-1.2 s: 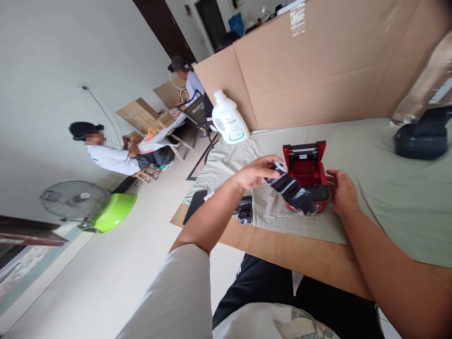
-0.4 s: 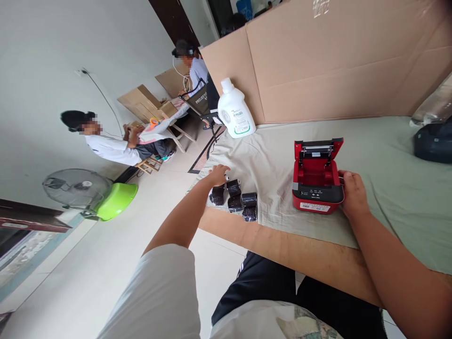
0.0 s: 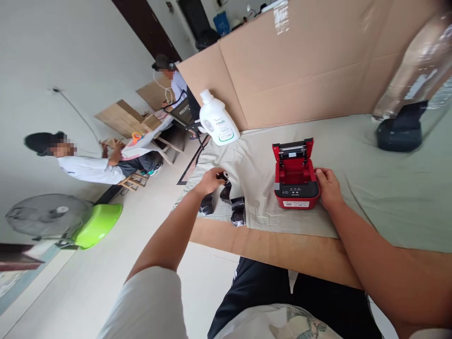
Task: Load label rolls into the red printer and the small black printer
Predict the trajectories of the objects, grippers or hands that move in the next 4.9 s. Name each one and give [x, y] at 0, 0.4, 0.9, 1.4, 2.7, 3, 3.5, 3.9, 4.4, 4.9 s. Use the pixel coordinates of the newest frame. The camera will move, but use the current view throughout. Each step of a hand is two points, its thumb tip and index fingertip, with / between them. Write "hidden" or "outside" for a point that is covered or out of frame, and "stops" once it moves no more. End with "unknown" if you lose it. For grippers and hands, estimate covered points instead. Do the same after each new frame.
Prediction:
red label printer: [296, 181] [296, 180] [294, 183] [295, 183] [295, 182] [297, 183] [251, 145] [231, 144] stops
black label roll: [225, 186] [285, 195] [298, 185] [298, 187] [299, 189] [300, 190] hidden hidden hidden hidden
left hand: [226, 183]/[229, 176] [287, 191]/[293, 183] [295, 180]/[299, 176] [286, 153]/[284, 141] [276, 192]/[273, 176] [283, 189]/[283, 174] [235, 141]/[240, 143] [216, 139]/[222, 140] [277, 167]/[280, 167] [295, 179]/[297, 179]

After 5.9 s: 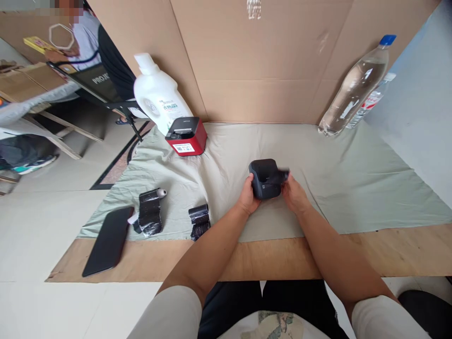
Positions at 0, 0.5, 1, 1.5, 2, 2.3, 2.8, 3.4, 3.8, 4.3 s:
small black printer: [266, 179] [270, 180] [272, 182] [273, 196] stops
black label roll: [280, 176] [268, 200] [270, 199] [275, 208] [271, 205] [269, 205] [269, 206] [270, 200] [270, 200] [267, 203]
left hand: [251, 171]/[265, 172] [254, 172]/[270, 176] [258, 171]/[272, 178] [266, 177]/[266, 183] [266, 190]/[266, 188] [272, 198]/[270, 191] [275, 201]/[268, 195] [275, 188]/[269, 193] [273, 187]/[267, 191] [274, 191]/[268, 196]
right hand: [290, 169]/[272, 178] [271, 187]/[284, 161] [281, 179]/[281, 164] [280, 175]/[285, 188] [277, 179]/[279, 187] [276, 179]/[279, 186] [276, 179]/[279, 187] [276, 179]/[277, 183] [273, 194]/[267, 177] [269, 196]/[268, 190]

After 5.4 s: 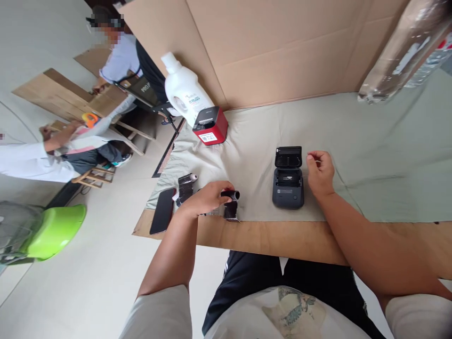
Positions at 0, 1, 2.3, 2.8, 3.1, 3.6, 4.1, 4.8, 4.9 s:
red label printer: [210, 126] [210, 126] [210, 126] [210, 126] [210, 126] [210, 126] [214, 126] [280, 146] [279, 148]
small black printer: [288, 183] [290, 181] [291, 192] [289, 182] [357, 126] [382, 113] stops
black label roll: [230, 209] [290, 185] [292, 203] [292, 193] hidden hidden hidden hidden hidden
black label roll: [229, 196] [204, 200] stops
left hand: [232, 200]/[236, 194] [291, 176]/[292, 172] [291, 188]/[289, 164] [275, 160]/[280, 166] [287, 168]/[284, 173] [289, 174]/[285, 175] [225, 124]/[204, 116] [285, 149]/[266, 134] [295, 158]/[271, 140]
right hand: [309, 155]/[309, 154] [309, 152]/[297, 155] [287, 185]/[288, 176] [294, 169]/[295, 157] [362, 110]/[364, 113] [328, 135]/[338, 119] [300, 166]/[302, 155] [300, 142]/[300, 130] [302, 140]/[303, 126]

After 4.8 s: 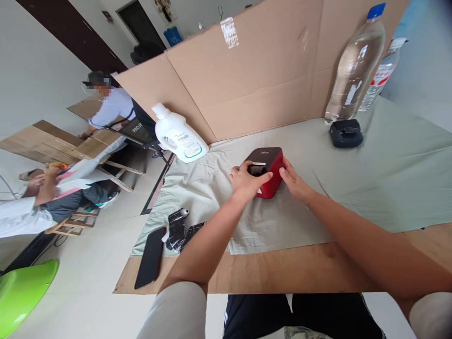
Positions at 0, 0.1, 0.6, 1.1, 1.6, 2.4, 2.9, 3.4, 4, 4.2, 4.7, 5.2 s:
red label printer: [266, 171] [265, 173] [273, 178] stops
black label roll: [177, 228] [177, 228] [177, 228] [177, 228] [177, 228] [177, 228] [177, 228] [176, 228] [265, 191] [264, 189] [270, 191] [273, 186]
black label roll: hidden hidden hidden [272, 182] [274, 180] [234, 193] [195, 214] [200, 211] stops
left hand: [270, 175]/[251, 163] [280, 183]/[256, 168] [258, 184]/[252, 177] [257, 187]/[249, 173] [271, 171]/[272, 167] [234, 182]/[232, 176] [188, 208]/[186, 202] [181, 209]/[182, 209] [275, 172]/[278, 173] [280, 171]/[276, 172] [281, 169]/[274, 172] [279, 163]/[279, 169]
right hand: [281, 168]/[281, 155] [282, 166]/[283, 152] [289, 172]/[279, 166] [283, 181]/[287, 161] [287, 183]/[280, 171] [287, 181]/[280, 168] [287, 183]/[281, 172] [285, 183]/[281, 173] [285, 184]/[282, 170] stops

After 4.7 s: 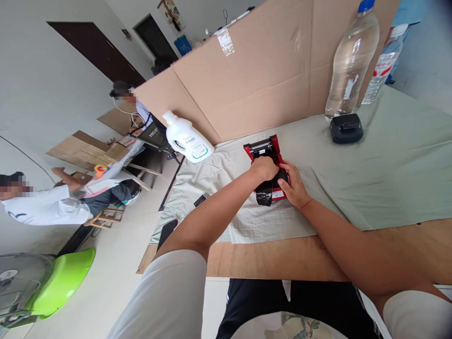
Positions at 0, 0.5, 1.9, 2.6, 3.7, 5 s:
red label printer: [268, 173] [268, 174] [269, 176] [269, 176] [204, 160] [201, 162]
small black printer: [346, 129] [346, 129] [346, 129] [346, 129] [346, 129] [266, 167]
black label roll: [266, 187] [268, 183] [268, 171] [267, 168] hidden hidden
left hand: [277, 166]/[271, 170] [275, 160]/[276, 166] [255, 182]/[259, 170] [251, 184]/[252, 175] [184, 161]/[190, 162] [250, 183]/[260, 177]
right hand: [279, 180]/[279, 165] [279, 181]/[279, 165] [267, 192]/[277, 166] [287, 173]/[286, 162] [269, 192]/[266, 188] [266, 179]/[271, 160]

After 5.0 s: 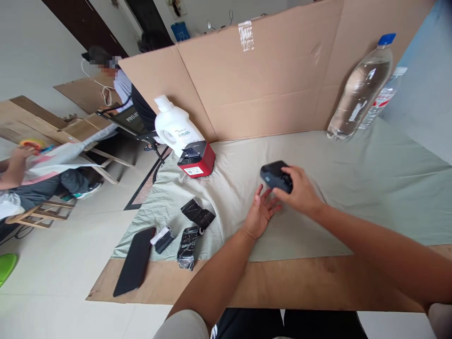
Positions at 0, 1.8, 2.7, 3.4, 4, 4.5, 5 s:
small black printer: [276, 177] [281, 212] [277, 211] stops
black label roll: hidden [282, 219] [282, 219] [279, 211] [202, 245] stops
black label roll: [188, 247] [188, 247] [188, 247] [188, 247] [183, 244] [192, 233] [279, 222]
right hand: [275, 190]/[280, 169] [287, 188]/[286, 196] [286, 190]/[279, 190] [285, 190]/[278, 192] [283, 192]/[279, 191] [283, 192]/[278, 191] [285, 189]/[278, 191]

